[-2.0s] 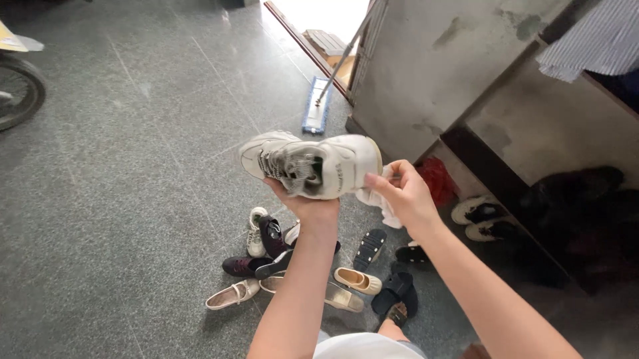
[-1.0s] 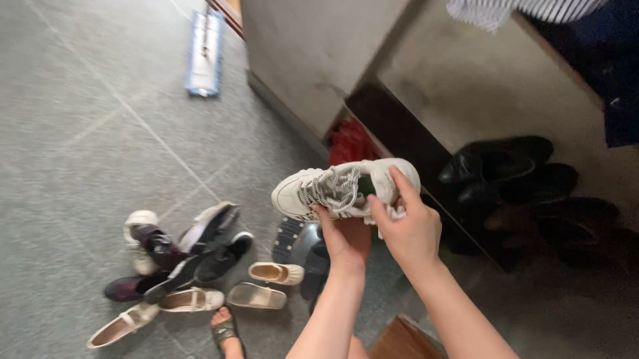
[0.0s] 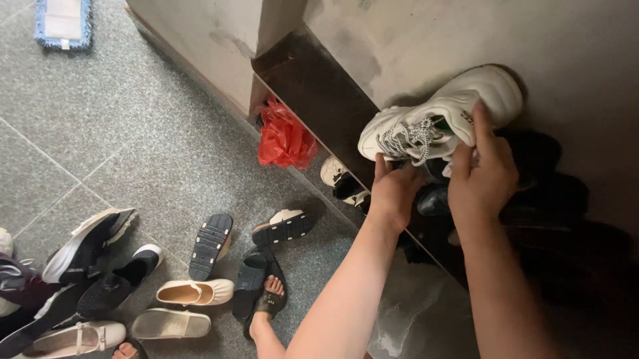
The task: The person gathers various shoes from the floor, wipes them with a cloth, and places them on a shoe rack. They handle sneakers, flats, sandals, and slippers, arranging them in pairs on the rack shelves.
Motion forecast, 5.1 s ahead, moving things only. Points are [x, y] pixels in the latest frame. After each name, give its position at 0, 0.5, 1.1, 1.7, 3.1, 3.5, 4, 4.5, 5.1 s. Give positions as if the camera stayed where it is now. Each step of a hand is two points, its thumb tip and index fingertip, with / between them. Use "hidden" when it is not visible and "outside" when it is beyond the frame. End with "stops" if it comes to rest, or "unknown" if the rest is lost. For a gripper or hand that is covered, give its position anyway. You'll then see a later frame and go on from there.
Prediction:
white sneaker with striped laces: [439, 120] [442, 114] [469, 114] [451, 122] [407, 82] stops
white wiping cloth: [457, 164] [440, 168] [440, 182] [437, 177] [264, 254] [152, 309] outside outside outside
left hand: [423, 174]/[395, 156] [410, 174]/[383, 150] [384, 189]/[374, 169] [399, 166]/[387, 130] [253, 238]/[252, 221] [133, 304]/[138, 290] outside/[10, 349] outside outside
right hand: [466, 142]/[481, 106] [449, 145]/[469, 112] [456, 160]/[500, 126] [456, 152]/[464, 131] [270, 231]/[280, 207] [141, 311]/[147, 279] outside/[38, 346] outside outside

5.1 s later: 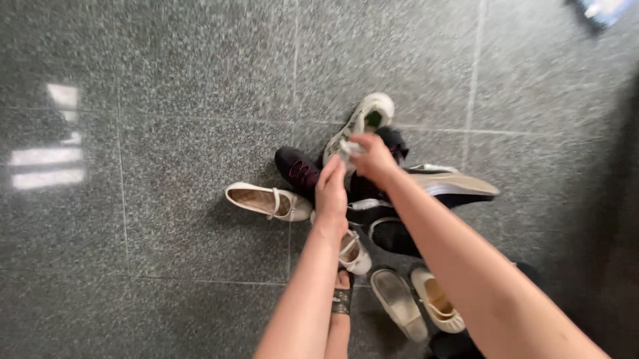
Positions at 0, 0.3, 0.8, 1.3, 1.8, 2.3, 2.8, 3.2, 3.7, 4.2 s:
white NEW YORK sneaker: [357, 128] [355, 114] [377, 214] outside hidden hidden hidden hidden hidden hidden
white wiping cloth: [349, 151] [348, 129] [427, 207] outside hidden hidden hidden hidden hidden hidden
left hand: [344, 160]/[336, 153] [328, 171]/[321, 163] [380, 186]/[334, 169] outside unknown
right hand: [349, 155]/[349, 137] [347, 133]/[348, 120] [436, 217]/[419, 205] unknown

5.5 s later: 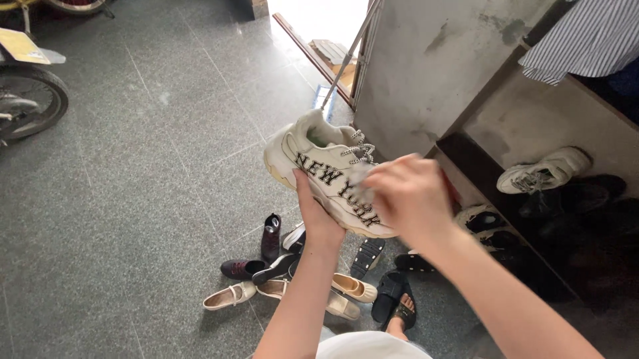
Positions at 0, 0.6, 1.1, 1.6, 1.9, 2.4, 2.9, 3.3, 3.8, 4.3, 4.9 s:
white NEW YORK sneaker: [334, 177] [354, 187] [347, 183] [358, 177] [352, 165] [377, 181] [379, 183] [381, 187] [379, 193] [390, 215] [381, 233]
white wiping cloth: [361, 179] [378, 184] [391, 165] [371, 179] [346, 209] [370, 193] [385, 196] [414, 167] [405, 185] [410, 213] [419, 222]
left hand: [291, 167]/[326, 154] [303, 155]/[342, 148] [311, 152]/[334, 159] [350, 160]/[354, 161] [343, 160]/[363, 159] [365, 189]/[382, 186] [360, 203]/[362, 177] [345, 196]/[356, 189] [371, 208]/[352, 173] [401, 230]/[368, 173] [393, 193]/[396, 188]
right hand: [373, 191]/[363, 186] [406, 195]/[387, 191] [400, 182]/[389, 168] [378, 197]/[372, 180] [362, 229]/[349, 219] [391, 207]/[375, 199] [407, 204]/[385, 181] [426, 177]/[407, 158] [421, 189]/[409, 188] [405, 182]/[400, 177] [407, 187]/[404, 179]

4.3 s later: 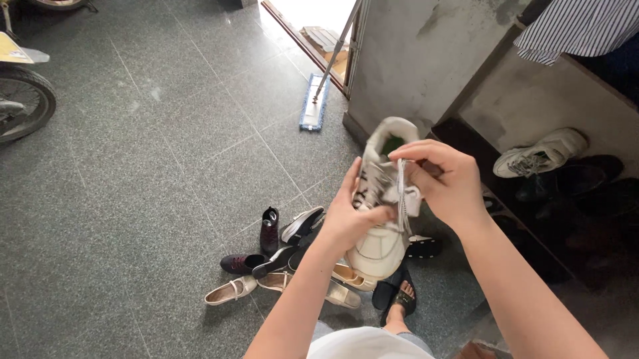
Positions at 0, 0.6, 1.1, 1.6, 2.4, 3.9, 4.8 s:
white NEW YORK sneaker: [383, 199] [374, 219] [372, 227] [374, 238] [393, 212] [380, 205] [370, 216]
white wiping cloth: [403, 197] [414, 206] [423, 218] [424, 187] [415, 207] [416, 190] [392, 206]
left hand: [395, 215]/[359, 157] [385, 177]/[388, 171] [389, 180]/[393, 179] [393, 185]/[406, 170] [359, 178]/[364, 177] [363, 157]/[366, 159] [372, 166]/[375, 165]
right hand: [398, 164]/[392, 159] [400, 170]/[396, 162] [411, 176]/[392, 176] [401, 178]/[392, 172] [397, 176]/[404, 172] [403, 148]/[403, 140] [383, 172]/[376, 167]

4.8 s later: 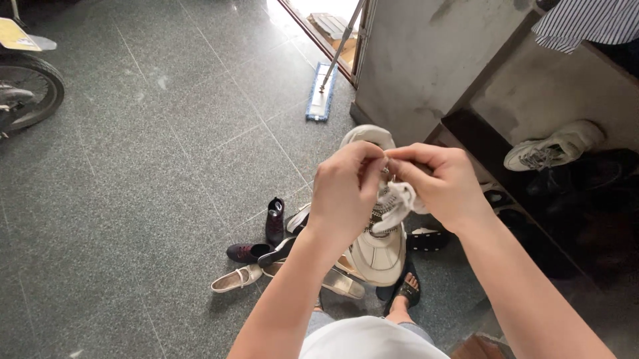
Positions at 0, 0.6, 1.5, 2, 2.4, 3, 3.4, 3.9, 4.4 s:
white NEW YORK sneaker: [377, 211] [386, 216] [382, 215] [396, 209] [386, 204] [395, 203] [382, 195] [387, 200] [388, 202]
white wiping cloth: [399, 201] [407, 212] [424, 202] [433, 173] [417, 195] [377, 204] [397, 178] [388, 121] [382, 146]
left hand: [381, 160]/[384, 159] [384, 164]/[389, 158] [391, 165]/[393, 162] [392, 155]/[399, 146] [369, 155]/[374, 148] [364, 165]/[339, 163] [366, 173]/[380, 149] [388, 179]/[382, 143] [386, 182]/[374, 145]
right hand: [391, 167]/[385, 162] [389, 178]/[384, 181] [403, 179]/[399, 172] [406, 156]/[403, 150] [405, 159]/[414, 161] [383, 159]/[393, 157] [416, 162]/[400, 148] [402, 141]/[392, 110] [394, 148]/[378, 138]

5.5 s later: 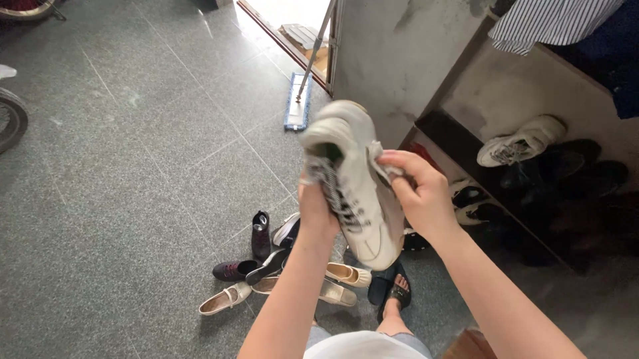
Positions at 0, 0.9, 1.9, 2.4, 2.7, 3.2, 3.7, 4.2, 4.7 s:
white NEW YORK sneaker: [354, 184] [349, 179] [317, 170] [313, 170] [297, 134] [310, 147] [373, 160] [493, 282] outside
white wiping cloth: [383, 162] [364, 154] [376, 155] [377, 151] [382, 170] [323, 186] [393, 185] [529, 336] outside
left hand: [346, 178]/[346, 144] [335, 169]/[327, 165] [309, 161]/[300, 178] [312, 157]/[283, 186] [291, 162]/[294, 153] [294, 168]/[313, 153] [355, 162]/[378, 157] [494, 237]/[505, 257] outside
right hand: [400, 177]/[384, 155] [377, 166]/[364, 155] [385, 176]/[371, 161] [376, 168]/[371, 147] [373, 175]/[379, 151] [337, 208]/[320, 191] [403, 218]/[386, 197] outside/[522, 315] outside

